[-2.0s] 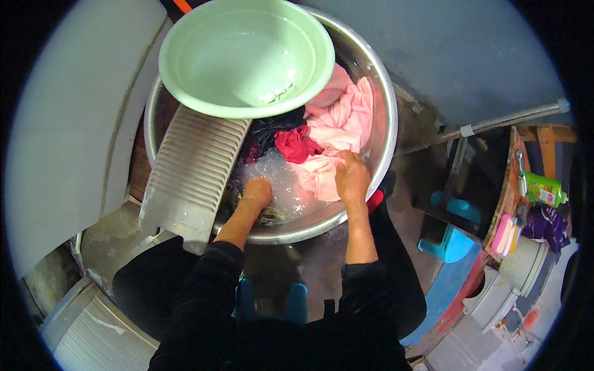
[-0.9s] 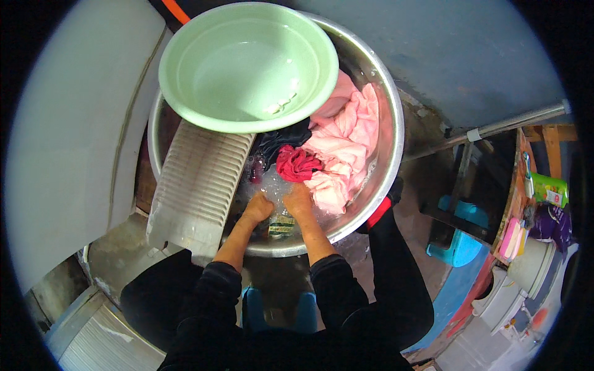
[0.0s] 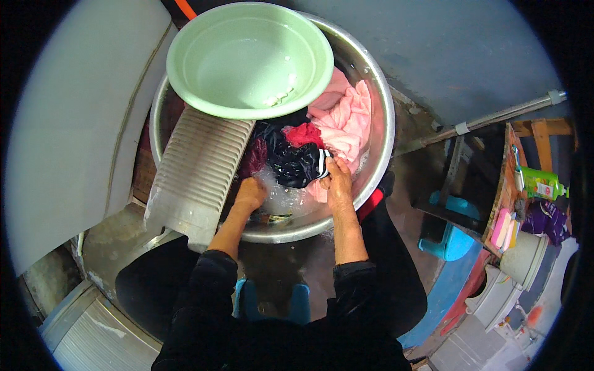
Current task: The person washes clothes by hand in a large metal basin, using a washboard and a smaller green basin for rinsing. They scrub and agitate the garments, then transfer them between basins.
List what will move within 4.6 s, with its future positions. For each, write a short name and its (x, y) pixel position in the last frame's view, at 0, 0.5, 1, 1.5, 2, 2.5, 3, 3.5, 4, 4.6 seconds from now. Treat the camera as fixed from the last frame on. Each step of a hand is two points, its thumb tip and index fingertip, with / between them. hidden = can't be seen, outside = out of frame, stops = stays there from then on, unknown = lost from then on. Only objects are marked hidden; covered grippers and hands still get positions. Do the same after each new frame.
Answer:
black garment with white stripes: (293, 160) (292, 167) (278, 170) (271, 162) (273, 156) stops
left hand: (264, 187)/(262, 185) (294, 206)/(288, 207) (269, 206)/(267, 204) (255, 189)/(252, 188) (253, 175)/(255, 172) (234, 169)/(240, 136) (234, 200)/(232, 176) (230, 222)/(233, 209) (222, 215)/(226, 209) (211, 164)/(203, 163)
right hand: (328, 158)/(326, 158) (320, 165)/(320, 166) (300, 184)/(303, 178) (293, 197)/(296, 188) (294, 212)/(296, 202) (282, 205)/(294, 161) (326, 207)/(329, 185) (332, 205)/(343, 204) (329, 212)/(342, 211) (347, 222)/(362, 212)

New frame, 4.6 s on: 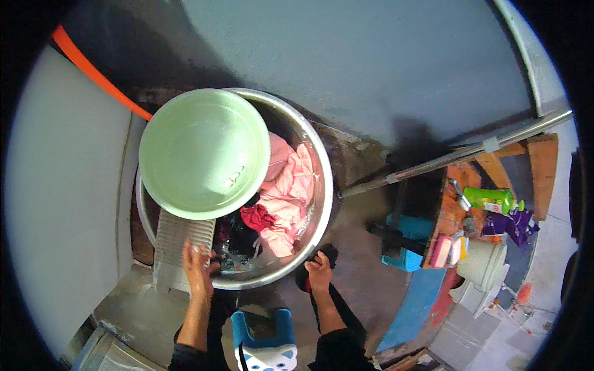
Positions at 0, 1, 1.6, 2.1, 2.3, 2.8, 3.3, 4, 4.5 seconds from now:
light green plastic basin: (204, 154) (345, 303) (436, 339) (421, 332) (419, 331) (427, 329) (431, 314) (427, 320) (445, 320)
white plastic detergent bucket: (484, 263) (484, 263) (484, 263) (484, 263) (477, 263) (484, 288) (458, 343) (474, 356) (500, 317)
left hand: (197, 247)/(190, 240) (266, 354)/(254, 333) outside/(427, 366) (473, 298)/(483, 293) (466, 288)/(470, 283) (473, 308)/(476, 306) (463, 319)/(452, 326) (477, 332)/(464, 340) (494, 332)/(499, 325)
right hand: (306, 263)/(318, 252) (361, 343)/(349, 334) outside/(388, 363) (393, 367)/(388, 362) (391, 367)/(387, 361) (405, 357)/(400, 353) (403, 358)/(397, 353) (397, 363)/(391, 358) (413, 352)/(408, 346)

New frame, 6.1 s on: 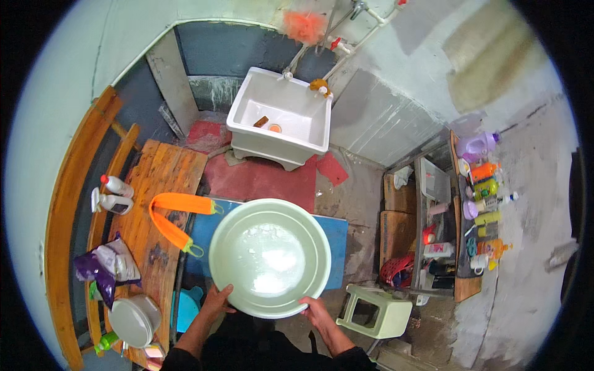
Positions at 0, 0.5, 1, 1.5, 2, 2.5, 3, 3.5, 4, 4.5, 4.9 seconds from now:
light green plastic basin: (270, 258) (267, 168) (286, 131) (297, 122) stops
left hand: (231, 289)/(224, 281) (238, 195)/(234, 194) (273, 149)/(267, 152) (285, 140)/(278, 141) (290, 138)/(285, 138) stops
right hand: (299, 301)/(299, 295) (331, 186)/(331, 190) (326, 108)/(333, 109) (320, 105)/(329, 105) (330, 106)/(326, 99) (328, 108)/(329, 98) (298, 132)/(300, 125) (307, 128)/(306, 126) (309, 124)/(312, 121) (310, 131)/(310, 126) (314, 127)/(311, 123)

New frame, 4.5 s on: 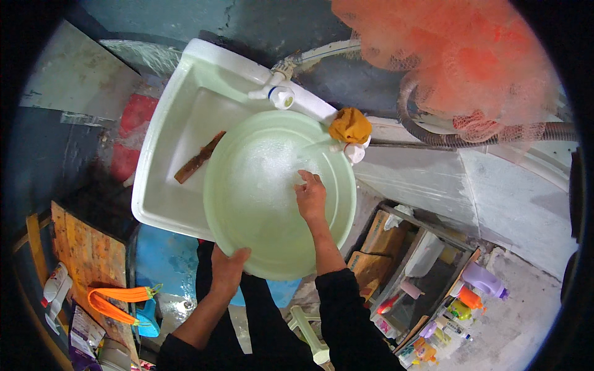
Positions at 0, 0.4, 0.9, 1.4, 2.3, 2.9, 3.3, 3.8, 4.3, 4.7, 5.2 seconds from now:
light green plastic basin: (279, 195) (282, 195) (277, 194) (279, 195) (279, 195) (276, 222) (277, 225) (210, 299) (180, 362) outside outside
left hand: (247, 251)/(236, 233) (249, 251)/(240, 234) (246, 250)/(239, 231) (247, 248)/(239, 230) (247, 253)/(238, 231) (242, 282)/(232, 258) (244, 285)/(226, 262) (217, 339)/(200, 323) outside/(196, 369) outside outside
right hand: (298, 185)/(301, 175) (307, 179)/(306, 170) (332, 185)/(336, 174) (351, 162)/(358, 146) (349, 155)/(365, 148) (346, 164)/(363, 156) (338, 174)/(344, 168) (233, 238)/(238, 231) (155, 343)/(152, 337) outside/(147, 370) outside

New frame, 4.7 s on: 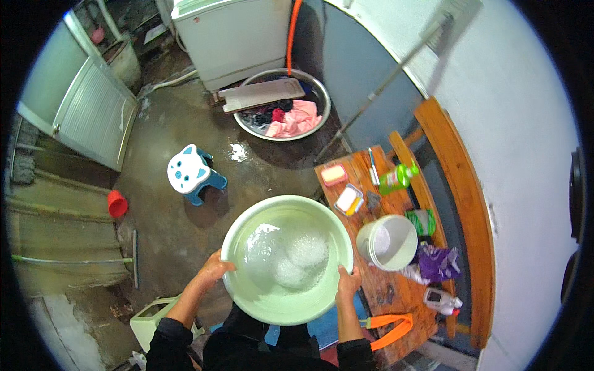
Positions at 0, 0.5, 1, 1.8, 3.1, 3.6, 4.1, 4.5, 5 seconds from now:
light green plastic basin: (287, 260) (278, 182) (283, 129) (260, 164) (288, 185) stops
left hand: (235, 268)/(238, 252) (225, 183)/(231, 170) (237, 122)/(244, 115) (238, 141)/(248, 139) (267, 171)/(264, 173) (267, 147)/(275, 148) stops
right hand: (341, 267)/(345, 266) (336, 201)/(342, 199) (330, 158)/(335, 158) (275, 204)/(277, 210) (303, 213)/(309, 215) (283, 208)/(291, 213) (295, 187)/(301, 187) (280, 189)/(282, 187) (284, 189)/(283, 193)

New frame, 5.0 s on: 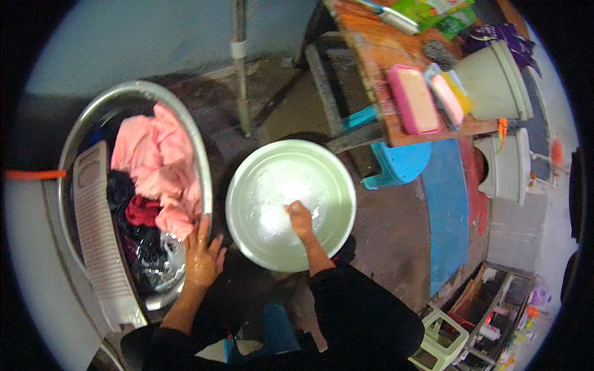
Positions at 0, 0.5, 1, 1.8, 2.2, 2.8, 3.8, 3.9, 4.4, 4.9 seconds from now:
left hand: (223, 251)/(219, 236) (219, 253)/(217, 238) (220, 251)/(218, 236) (224, 252)/(222, 238) (223, 252)/(221, 239) (223, 251)/(221, 238) (222, 249)/(218, 237) (221, 248)/(216, 239) (248, 235)/(246, 219) (306, 260)/(295, 255)
right hand: (285, 207)/(290, 209) (283, 218)/(288, 213) (283, 215)/(287, 214) (287, 223)/(291, 220) (284, 221)/(287, 217) (291, 227)/(293, 224) (292, 232)/(295, 229) (285, 232)/(289, 229) (278, 211)/(282, 221) (307, 239)/(298, 250)

